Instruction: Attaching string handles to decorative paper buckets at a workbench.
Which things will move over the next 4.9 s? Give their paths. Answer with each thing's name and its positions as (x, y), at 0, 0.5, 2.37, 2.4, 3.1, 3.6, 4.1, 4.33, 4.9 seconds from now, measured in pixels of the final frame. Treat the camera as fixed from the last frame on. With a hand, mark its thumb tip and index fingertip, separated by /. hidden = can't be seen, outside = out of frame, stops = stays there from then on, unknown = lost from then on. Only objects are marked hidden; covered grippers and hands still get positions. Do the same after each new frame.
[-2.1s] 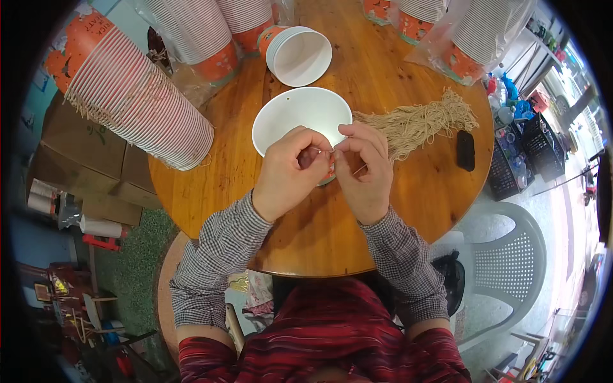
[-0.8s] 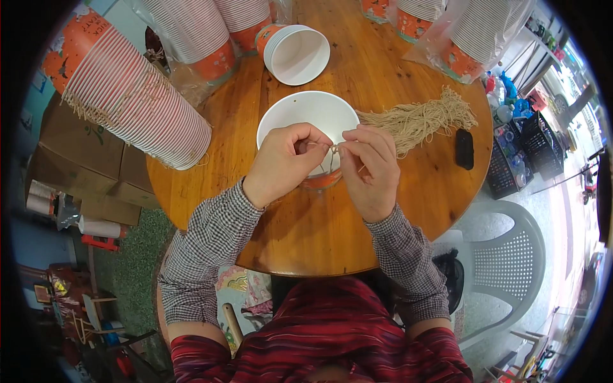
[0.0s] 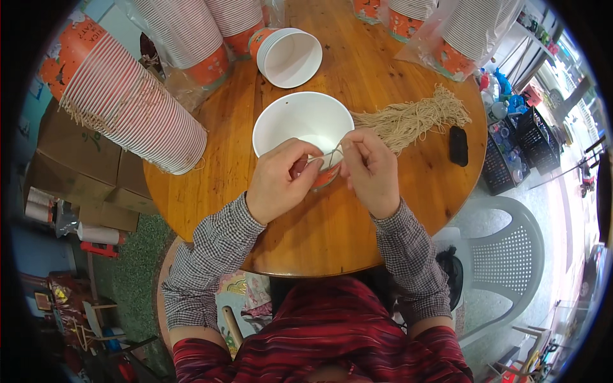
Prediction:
orange paper bucket with white interior: (305, 134) (304, 135) (317, 140) (317, 140) (317, 140) (316, 141) (291, 155) (293, 154) (297, 156)
tan twine string: (330, 155) (342, 166) (272, 191) (273, 193) (297, 187) (342, 123) (290, 162) (295, 160) (299, 162)
left hand: (316, 161)/(319, 157) (337, 168)/(333, 165) (323, 224)/(322, 219) (321, 222)/(321, 219) (321, 217)/(319, 215) (329, 187)/(339, 171) (325, 199)/(320, 170) (325, 188)/(327, 168) (330, 186)/(332, 165)
right hand: (344, 151)/(344, 151) (356, 141)/(354, 127) (335, 218)/(327, 214) (335, 218)/(328, 214) (339, 222)/(341, 220) (403, 41)/(396, 40) (354, 179)/(350, 176) (346, 180)/(343, 175) (339, 183)/(340, 177)

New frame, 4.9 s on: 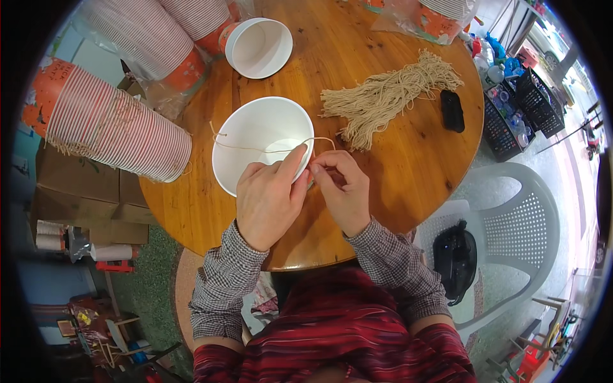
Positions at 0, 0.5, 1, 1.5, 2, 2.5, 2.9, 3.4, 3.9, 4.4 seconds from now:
orange paper bucket with white interior: (264, 146) (271, 138) (272, 138) (269, 137) (267, 143) (264, 147) (253, 144) (262, 139) (259, 149) (255, 157)
tan twine string: (270, 151) (281, 138) (281, 141) (271, 147) (274, 137) (260, 138) (242, 137) (258, 140) (253, 142) (252, 150)
left hand: (305, 172)/(303, 149) (288, 179)/(290, 168) (296, 179)/(296, 172) (295, 173)/(294, 172) (296, 171)/(295, 173) (293, 177)/(297, 175) (280, 168)/(280, 160) (263, 173)/(266, 159) (282, 183)/(287, 181) (281, 191)/(288, 187)
right hand: (317, 167)/(317, 160) (322, 167)/(319, 150) (316, 181)/(312, 159) (314, 175)/(308, 155) (308, 178)/(303, 162) (309, 178)/(305, 160) (300, 167)/(297, 150) (305, 172)/(302, 162) (304, 176)/(302, 161) (303, 179)/(301, 165)

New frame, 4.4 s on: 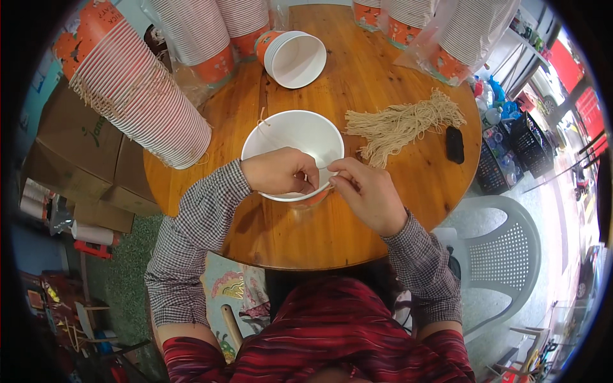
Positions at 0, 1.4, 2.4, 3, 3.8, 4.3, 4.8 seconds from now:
orange paper bucket with white interior: (294, 155) (299, 155) (300, 144) (308, 145) (313, 142) stops
tan twine string: (291, 148) (289, 153) (308, 132) (308, 141) (311, 136) stops
left hand: (309, 191)/(314, 189) (322, 189)/(323, 170) (319, 163)/(329, 167) (328, 167)/(331, 173) (335, 161)/(337, 163) (332, 162)/(337, 154) (336, 162)/(340, 158)
right hand: (338, 180)/(338, 168) (335, 170)/(330, 173) (345, 193)/(331, 176) (339, 164)/(334, 153) (340, 178)/(340, 173) (352, 168)/(357, 161) (350, 167)/(352, 160)

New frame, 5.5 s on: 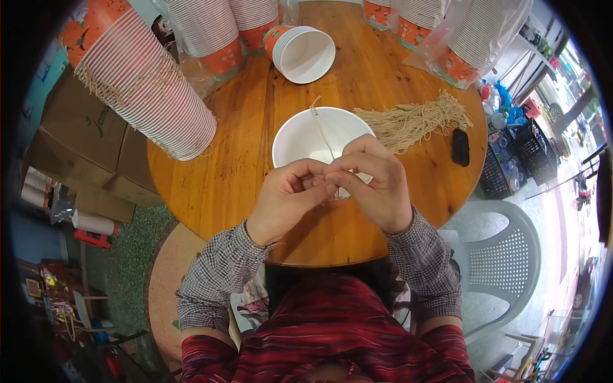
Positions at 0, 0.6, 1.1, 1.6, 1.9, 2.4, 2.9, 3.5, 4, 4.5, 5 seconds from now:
orange paper bucket with white interior: (324, 151) (339, 142) (340, 141) (343, 140) (344, 138) (339, 140) (339, 141) (330, 139) stops
tan twine string: (328, 144) (348, 136) (348, 126) (352, 128) (354, 131) (349, 128) (346, 133) (340, 137) (342, 137) (338, 141) (337, 141)
left hand: (332, 182)/(337, 174) (314, 162)/(318, 158) (316, 150)/(320, 149) (322, 149)/(326, 151) (317, 149)/(317, 145) (318, 153)/(326, 155) (312, 150)/(327, 150) (303, 161)/(306, 158) (309, 169)/(308, 167) (303, 161)/(301, 161) (301, 168)/(300, 163)
right hand: (336, 176)/(334, 169) (331, 165)/(328, 172) (328, 156)/(329, 152) (335, 155)/(335, 148) (334, 158)/(334, 152) (334, 154)/(334, 146) (329, 166)/(332, 150) (326, 164)/(326, 159) (328, 165)/(327, 160) (326, 171)/(324, 156) (325, 167)/(325, 163)

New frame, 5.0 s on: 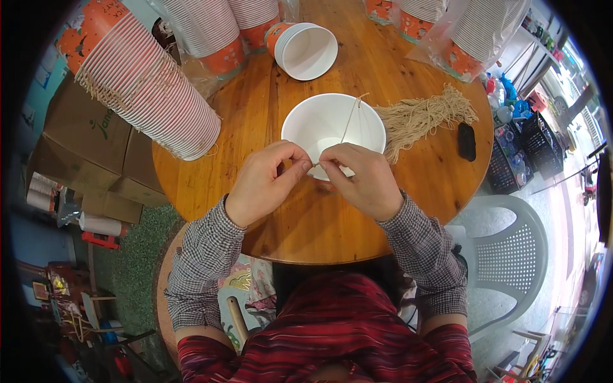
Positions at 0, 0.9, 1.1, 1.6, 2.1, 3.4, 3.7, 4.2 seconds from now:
orange paper bucket with white interior: (333, 138) (332, 139) (333, 141) (341, 138) (343, 137) (336, 135) (330, 140) (288, 136)
tan twine string: (342, 138) (347, 122) (340, 144) (375, 143) (380, 132) (382, 103) (375, 114) (288, 175)
left hand: (306, 166)/(304, 161) (318, 167)/(317, 164) (316, 171)/(312, 169) (317, 177)/(319, 173) (315, 181)/(314, 160) (316, 176)/(315, 166) (310, 186)/(309, 172) (251, 183)/(251, 173)
right hand: (330, 164)/(330, 160) (331, 153)/(329, 145) (365, 120)/(365, 107) (426, 110)/(423, 104) (399, 111)/(395, 104) (381, 108)/(377, 102) (356, 96)/(352, 100) (344, 123)/(340, 129)

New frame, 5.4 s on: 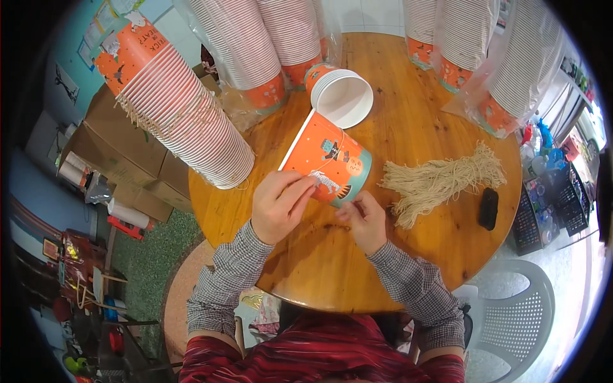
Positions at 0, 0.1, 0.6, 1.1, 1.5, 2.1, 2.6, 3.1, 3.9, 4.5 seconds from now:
orange paper bucket with white interior: (328, 161) (329, 160) (317, 146) (123, 25) (114, 31) (122, 43) (128, 47) (128, 51) (128, 54) (118, 61)
tan twine string: (330, 161) (331, 163) (314, 154) (234, 105) (183, 79) (135, 56) (141, 59) (143, 66) hidden hidden
left hand: (307, 189)/(311, 177) (299, 185)/(298, 172) (261, 159)/(257, 152) (102, 54)/(105, 54) (93, 65)/(96, 62) (106, 81)/(111, 77) (108, 84)/(113, 84) (112, 87)/(113, 90) (88, 45)/(84, 36) (217, 137)/(218, 119)
right hand: (348, 203)/(348, 204) (349, 201)/(349, 204) (333, 210)/(340, 211) (332, 226)/(337, 196) (330, 230)/(332, 204) (333, 231)/(332, 207) unknown

